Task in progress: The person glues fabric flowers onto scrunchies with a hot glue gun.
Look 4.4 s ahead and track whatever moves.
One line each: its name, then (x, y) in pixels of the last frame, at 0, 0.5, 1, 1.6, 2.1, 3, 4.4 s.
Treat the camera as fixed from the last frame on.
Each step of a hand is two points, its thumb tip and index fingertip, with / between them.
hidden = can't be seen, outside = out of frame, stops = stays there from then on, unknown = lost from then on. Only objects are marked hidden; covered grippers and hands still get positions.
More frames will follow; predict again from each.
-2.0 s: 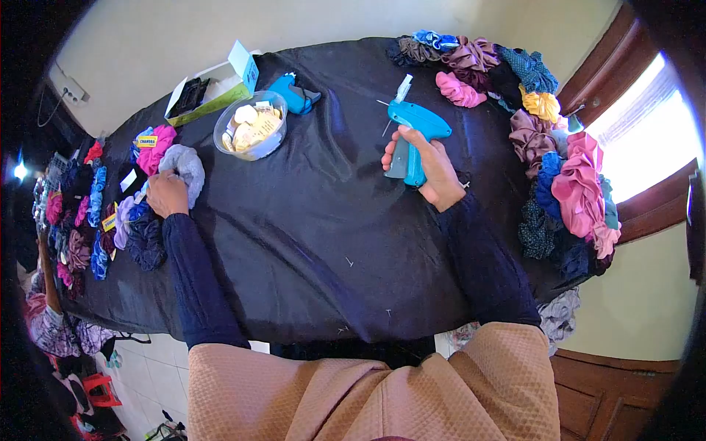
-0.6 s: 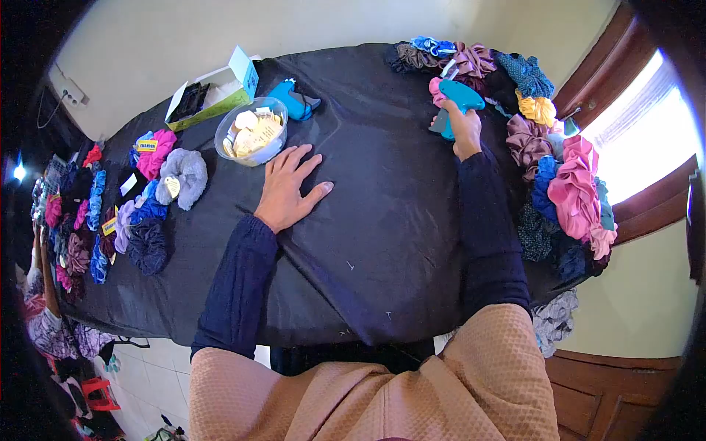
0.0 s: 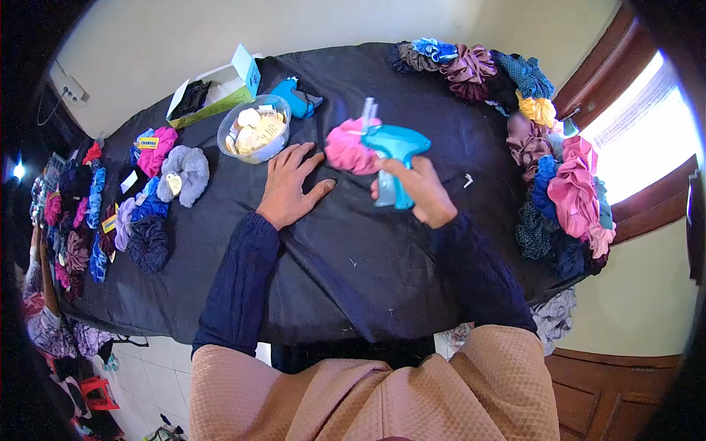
teal tagging gun: (395, 150) (406, 145) (395, 149) (395, 149) (395, 150) (393, 150) (385, 160)
small pink scrunchie: (352, 147) (339, 157) stops
cream heart-shaped tag: hidden hidden hidden hidden hidden (259, 143) (317, 159)
left hand: (329, 184)/(319, 157) (319, 183)/(313, 167) (277, 155)/(256, 134) (271, 155)/(263, 149) (267, 158)/(266, 150) (257, 153)/(260, 141) (319, 167)/(309, 152)
right hand: (379, 160)/(377, 163) (395, 150)/(380, 158) (384, 159)/(374, 169) (382, 162)/(372, 169) (381, 161)/(373, 169) (381, 162)/(371, 170) (373, 177)/(363, 177)

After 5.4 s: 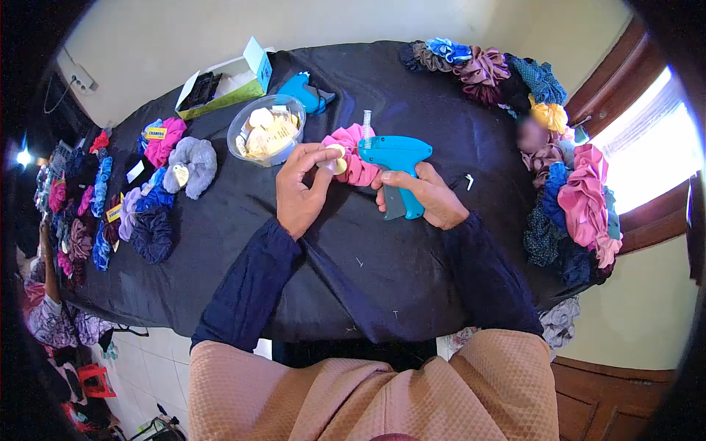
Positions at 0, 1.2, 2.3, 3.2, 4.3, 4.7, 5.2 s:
cream heart-shaped tag: (335, 160) (350, 160) (356, 158) (351, 159) (350, 156) (348, 156) (357, 152)
left hand: (331, 166)/(335, 148) (349, 175)/(347, 158) (331, 161)/(329, 150) (335, 161)/(331, 160) (336, 162)/(333, 156) (336, 161)/(334, 156) (342, 161)/(337, 151)
right hand: (385, 175)/(374, 170) (382, 178)/(376, 176) (388, 176)/(380, 175) (381, 179)/(377, 176) (372, 182)/(368, 175) (369, 182)/(366, 178) (380, 172)/(372, 175)

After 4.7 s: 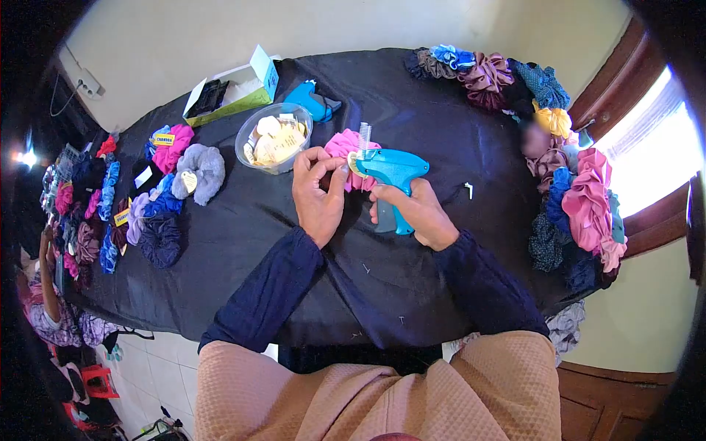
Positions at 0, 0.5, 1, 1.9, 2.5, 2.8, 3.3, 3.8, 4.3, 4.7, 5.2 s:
small pink scrunchie: (349, 157) (353, 150) (355, 159) (352, 165) (351, 161) (348, 156) (351, 159) (352, 161) (354, 163) (354, 165) (357, 174)
left hand: (343, 169)/(341, 164) (349, 169)/(344, 159) (349, 172)/(344, 158) (349, 172)/(350, 157) (357, 175)/(356, 153) (362, 177)/(357, 151) (365, 178)/(359, 150) (365, 177)/(359, 151) (362, 178)/(357, 155) (362, 171)/(355, 163) (349, 168)/(348, 169)
right hand: (376, 190)/(372, 186) (386, 180)/(378, 183) (386, 181)/(378, 186) (381, 183)/(375, 185) stops

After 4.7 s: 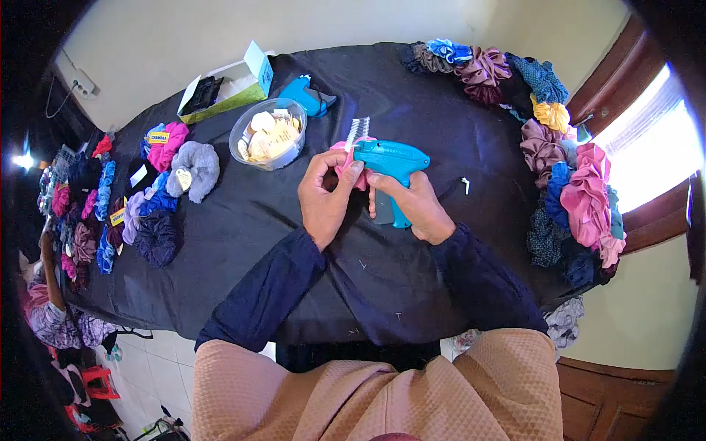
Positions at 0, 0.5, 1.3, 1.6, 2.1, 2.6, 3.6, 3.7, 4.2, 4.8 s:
teal tagging gun: (394, 164) (393, 164) (425, 143) (425, 144) (423, 144) (420, 146) (581, 127) (584, 135) (524, 126) (496, 123)
fluffy grey scrunchie: (195, 170) (195, 170) (195, 170) (195, 170) (195, 170) (192, 156) (188, 163) stops
small pink scrunchie: (347, 160) (351, 168) (363, 175) (351, 198) (251, 209) (223, 193) stops
large pink satin scrunchie: (587, 195) (587, 195) (587, 195) (587, 195) (587, 195) (587, 195) (587, 195) (592, 211) (555, 167) (447, 139)
cream heart-shaped tag: (351, 159) (350, 159) (347, 181) (332, 202) (241, 202) (211, 205) stops
left hand: (356, 166)/(349, 157) (344, 163)/(342, 163) (334, 170)/(337, 168) (326, 179)/(330, 186) (243, 182)/(236, 190) (191, 156)/(191, 158) (322, 179)/(327, 177) stops
right hand: (373, 175)/(368, 176) (373, 176)/(370, 178) (410, 145)/(402, 152) (409, 145)/(402, 154) (407, 146)/(399, 155) (402, 149)/(397, 156) (561, 117)/(598, 129) (567, 129)/(591, 145) (507, 128)/(516, 136) (475, 124)/(495, 115)

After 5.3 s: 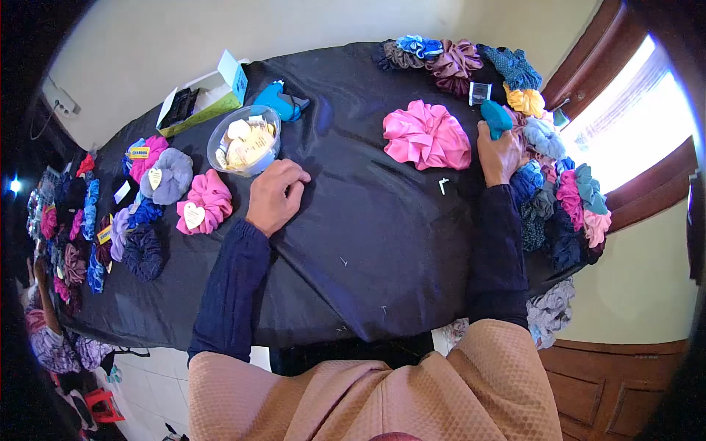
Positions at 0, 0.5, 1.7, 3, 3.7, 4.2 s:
teal tagging gun: (496, 118) (470, 113) (338, 140) stops
blue satin scrunchie: (526, 180) (492, 167) (432, 161) stops
left hand: (298, 181)/(303, 179) (298, 181)/(304, 179) (297, 183)/(304, 179) (215, 166)/(211, 160) (216, 165)/(210, 157) (215, 160)/(209, 164)
right hand: (479, 121)/(497, 129) (452, 116)/(458, 116) (318, 146)/(317, 149) stops

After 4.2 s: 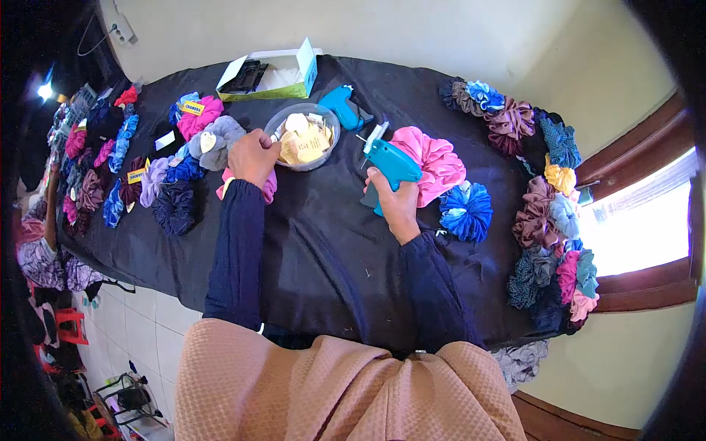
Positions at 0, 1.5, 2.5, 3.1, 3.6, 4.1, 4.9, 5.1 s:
teal tagging gun: (394, 165) (428, 174) (420, 177) (451, 169) (455, 168) (448, 170) (435, 177) (429, 178)
large pink satin scrunchie: (431, 163) (431, 163) (431, 163) (431, 163) (448, 162) (404, 161) (402, 165) (399, 165)
cream heart-shaped tag: (272, 139) (377, 158) (387, 160) (435, 146) (443, 145) (432, 146) (410, 163) (399, 165)
left hand: (273, 144)/(266, 146) (380, 163)/(373, 152) (382, 161)/(379, 158) (400, 181)/(401, 167) (416, 167)/(414, 155) (374, 167)/(371, 164) stops
right hand: (372, 170)/(371, 171) (409, 176)/(411, 170) (401, 181)/(400, 178) (442, 168)/(431, 172) (451, 167)/(435, 172) (441, 170)/(426, 174) (420, 185)/(416, 178) (414, 188)/(411, 176)

